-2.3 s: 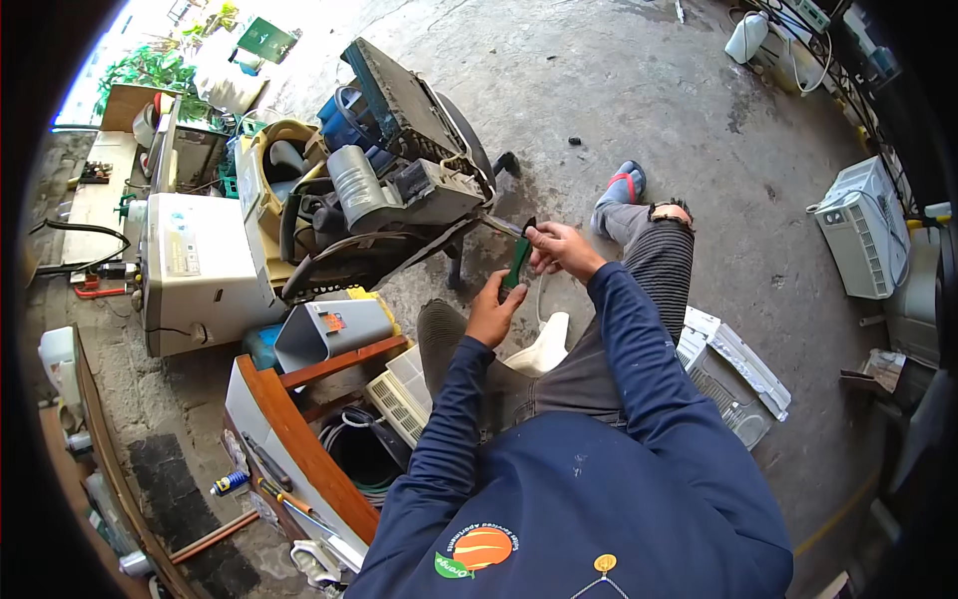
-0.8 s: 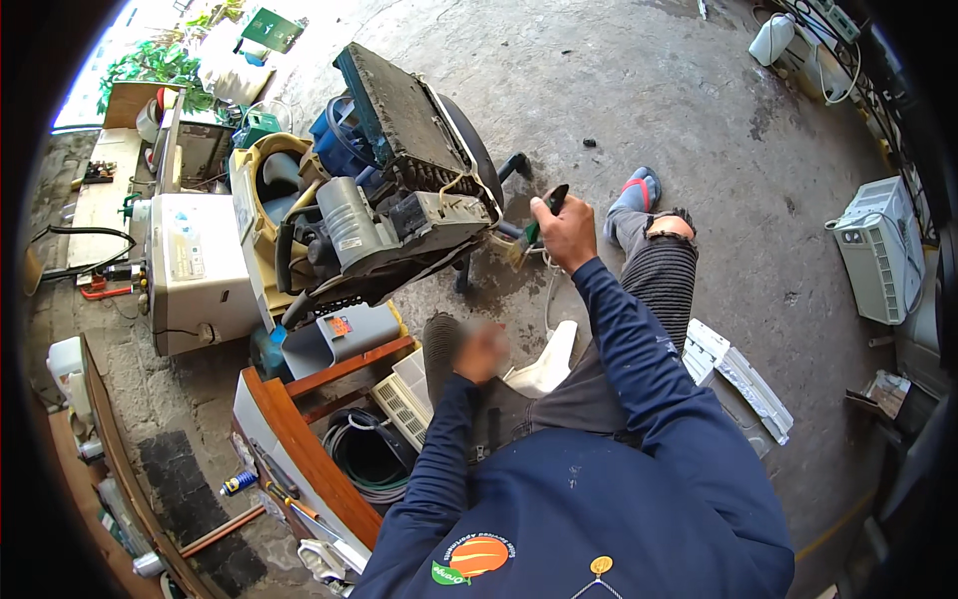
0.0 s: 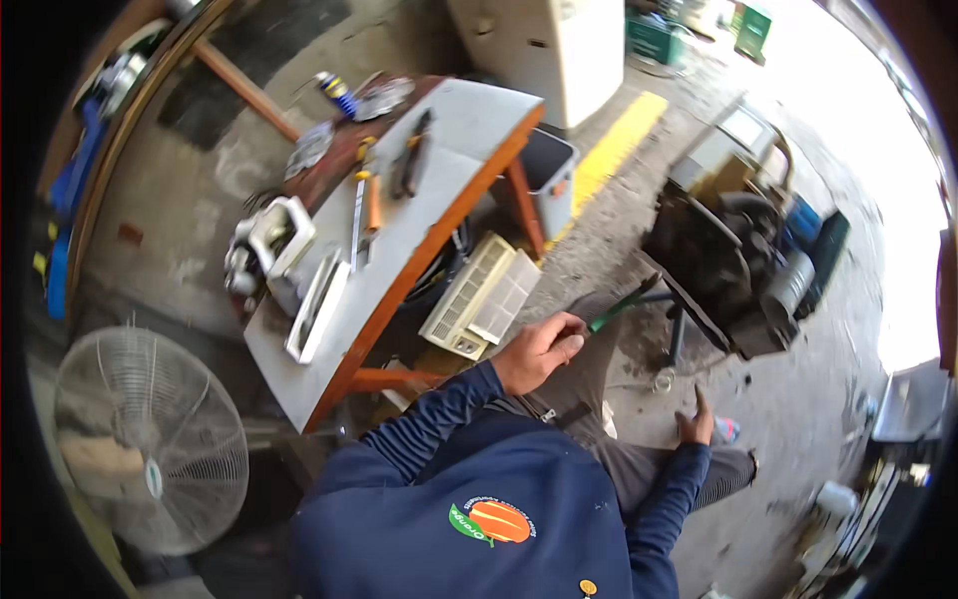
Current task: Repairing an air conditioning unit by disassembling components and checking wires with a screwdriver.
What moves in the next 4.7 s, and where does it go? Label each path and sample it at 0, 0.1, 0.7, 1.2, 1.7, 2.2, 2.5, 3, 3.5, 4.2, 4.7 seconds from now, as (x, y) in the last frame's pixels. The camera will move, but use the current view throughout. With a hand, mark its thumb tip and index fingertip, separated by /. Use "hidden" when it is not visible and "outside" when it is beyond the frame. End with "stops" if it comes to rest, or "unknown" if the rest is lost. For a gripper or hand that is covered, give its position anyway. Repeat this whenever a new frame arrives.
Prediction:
green-handled paintbrush: (617, 308) (571, 275) (260, 331) hidden hidden hidden hidden hidden hidden hidden hidden
long yellow-and-black screwdriver: (361, 183) (361, 183) (361, 183) (344, 184) (391, 58) (655, 438) (693, 485) (667, 404) (669, 408) (673, 415) (674, 417)
left hand: (577, 346)/(580, 333) (537, 325)/(538, 305) (264, 336)/(260, 350) (372, 184)/(362, 187) (365, 123)/(380, 119) (659, 390)/(663, 390) (650, 329)/(658, 325) (715, 348)/(719, 355) (707, 340)/(711, 344) (715, 340)/(717, 342) (710, 350)/(714, 355)
right hand: (680, 415)/(696, 388) (676, 412)/(688, 393) (678, 387)/(682, 375) (667, 390)/(676, 380) (690, 403)/(702, 392) (639, 454)/(646, 438) (675, 496)/(684, 485) (657, 410)/(655, 402) (664, 414)/(663, 408) (667, 432)/(676, 419) (665, 432)/(679, 422)

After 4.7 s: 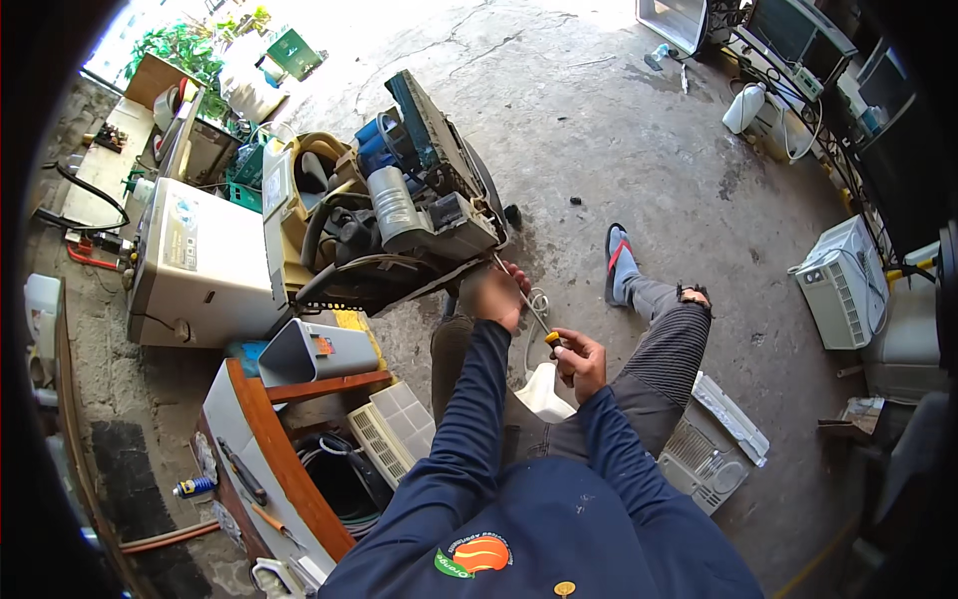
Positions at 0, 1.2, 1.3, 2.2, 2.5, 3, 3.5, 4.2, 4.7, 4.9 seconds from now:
left hand: (498, 267)/(505, 264) (501, 273)/(513, 276) (506, 273)/(523, 274) (503, 261)/(517, 262) (501, 262)/(514, 261) (500, 261)/(512, 259) (501, 259)/(511, 258) (511, 251)/(517, 249) (509, 261)/(515, 257) (504, 259)/(510, 253)
right hand: (557, 350)/(555, 329) (563, 340)/(564, 315) (566, 343)/(572, 317) (561, 349)/(570, 332) (559, 353)/(569, 336) (573, 355)/(567, 352) (568, 359)/(560, 357) (581, 363)/(576, 360) (570, 379)/(572, 368) (572, 365)/(583, 347)

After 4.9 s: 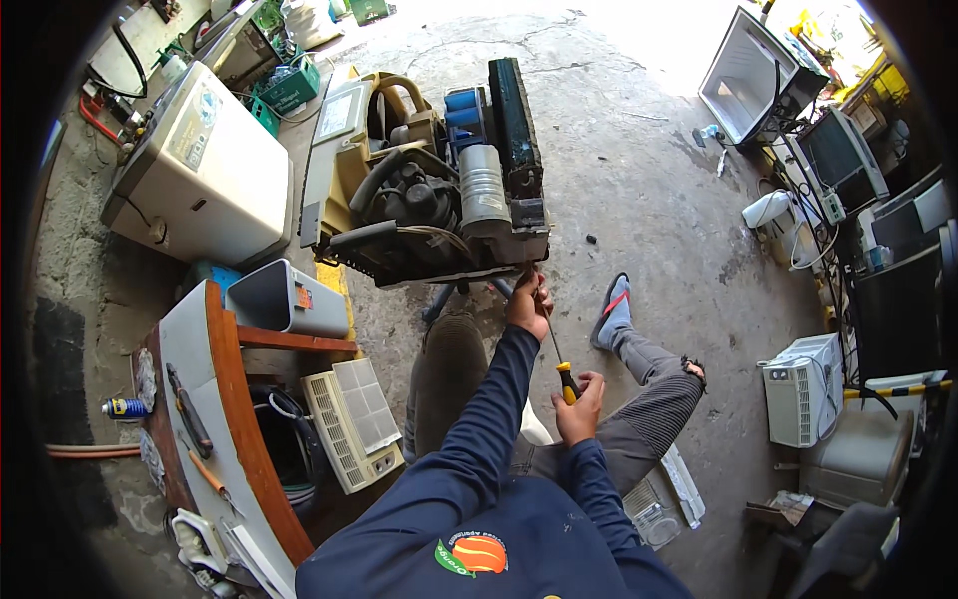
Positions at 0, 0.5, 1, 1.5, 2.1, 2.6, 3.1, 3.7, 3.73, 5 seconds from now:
long yellow-and-black screwdriver: (563, 364) (562, 363) (566, 361) (569, 357) (562, 343) (550, 355) (527, 346) (512, 348) (511, 349) (518, 369)
left hand: (528, 273)/(534, 270) (525, 268)/(529, 263) (528, 265)/(531, 262) (529, 265)/(533, 262) (528, 266)/(532, 264) (513, 290)/(522, 296) (222, 496)/(218, 490) (221, 551)/(223, 549) (232, 529)/(229, 526) (507, 275)/(515, 280)
right hand: (560, 392)/(575, 379) (560, 379)/(573, 369) (557, 367)/(570, 364) (559, 358)/(569, 354) (564, 343)/(567, 341) (556, 362)/(556, 362) (530, 352)/(535, 359) (514, 350)/(518, 355) (511, 353)/(515, 356) (515, 382)/(514, 370)

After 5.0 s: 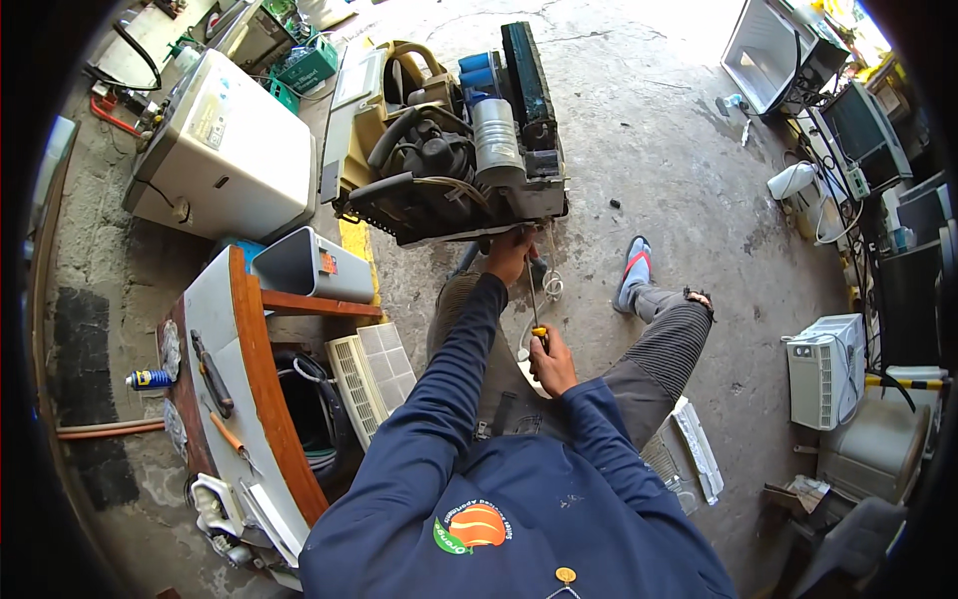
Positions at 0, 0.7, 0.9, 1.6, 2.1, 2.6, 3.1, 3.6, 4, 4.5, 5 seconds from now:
long yellow-and-black screwdriver: (539, 328) (554, 323) (548, 324) (556, 317) (546, 320) (546, 293) (530, 263) (533, 307) (528, 327) (532, 326) (538, 324)
yellow-and-black needle-nose pliers: hidden hidden hidden hidden hidden outside outside outside (515, 518) (480, 319) (517, 274)
left hand: (528, 234)/(536, 240) (533, 230)/(543, 232) (534, 231)/(543, 228) (245, 354)/(244, 364) (211, 353)/(205, 373) (453, 534)/(451, 536) outside (501, 589)/(502, 596) (450, 583)/(436, 593) (474, 331)/(480, 337) (505, 280)/(525, 290)
right hand: (535, 341)/(536, 329) (551, 338)/(559, 319) (551, 343)/(551, 323) (564, 321)/(547, 327) (552, 324)/(534, 332) (541, 290)/(534, 313) (472, 315)/(472, 333) (527, 303)/(526, 323) (518, 331)/(515, 346) (519, 334)/(519, 345) (528, 334)/(528, 342)

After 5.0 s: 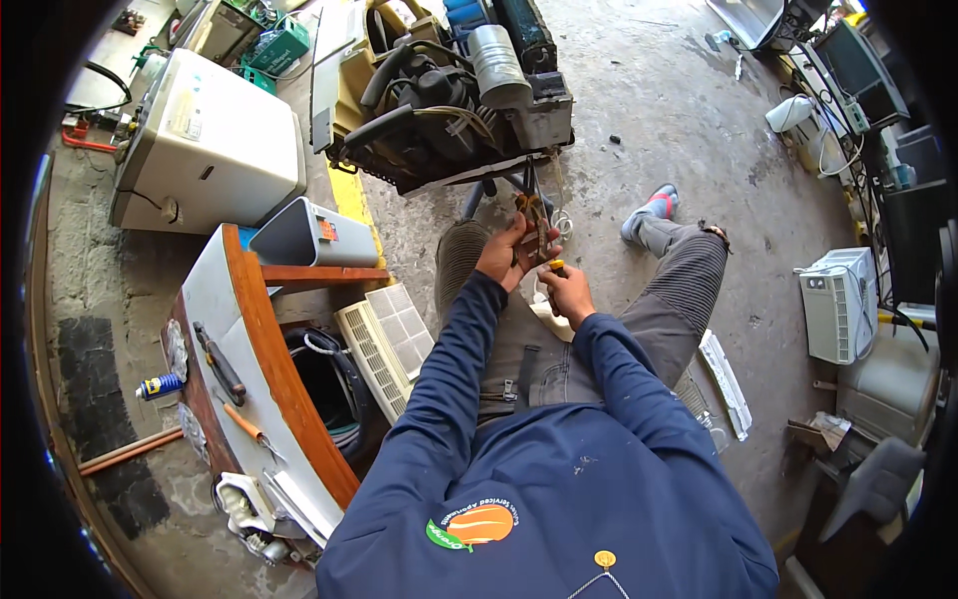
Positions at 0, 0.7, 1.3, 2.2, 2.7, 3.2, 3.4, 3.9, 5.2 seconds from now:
yellow-and-black needle-nose pliers: (530, 207) (533, 198) (522, 195) (524, 197) (528, 195) (529, 208) (513, 230) (522, 235) (531, 234)
left hand: (516, 217)/(538, 225) (518, 205)/(546, 210) (508, 193)/(530, 213) (509, 191)/(529, 212) (511, 191)/(531, 211) (512, 198)/(542, 214) (499, 229)/(524, 239) (550, 245)/(542, 239) (562, 250)/(550, 246)
right hand: (545, 273)/(546, 282) (542, 276)/(545, 284) (563, 265)/(547, 268) (554, 263)/(541, 270) (555, 263)/(547, 278) (559, 269)/(556, 271) (558, 264)/(561, 267) (550, 266)/(571, 261) (571, 279)/(561, 286)

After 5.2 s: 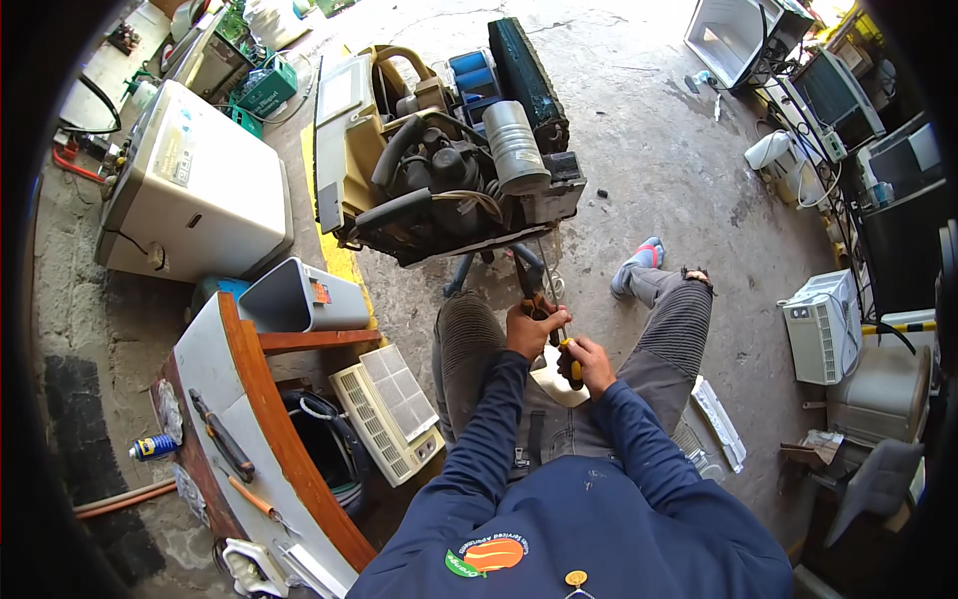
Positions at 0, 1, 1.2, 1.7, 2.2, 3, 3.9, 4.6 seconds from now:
long yellow-and-black screwdriver: (563, 340) (554, 346) (562, 335) (554, 336) (550, 335) (625, 226) (554, 130) (536, 111)
yellow-and-black needle-nose pliers: (533, 304) (404, 308) (365, 320) (402, 379) (203, 393) (220, 416) stops
opened air conditioner unit: (446, 150) (446, 150) (446, 150) (446, 150) (446, 150) (446, 150) (412, 160) (409, 166)
left hand: (562, 317)/(550, 314) (433, 281)/(434, 276) (389, 297)/(385, 292) (414, 375)/(409, 375) (211, 386)/(205, 398) (258, 332)/(253, 327) (430, 274)/(435, 272) (432, 313)/(433, 303)
right hand: (570, 343)/(561, 350) (561, 354)/(554, 360) (567, 342)/(559, 348) (558, 341)/(552, 350) (541, 347)/(550, 347) (599, 228)/(595, 228) (538, 128)/(539, 139) (516, 119)/(525, 129)

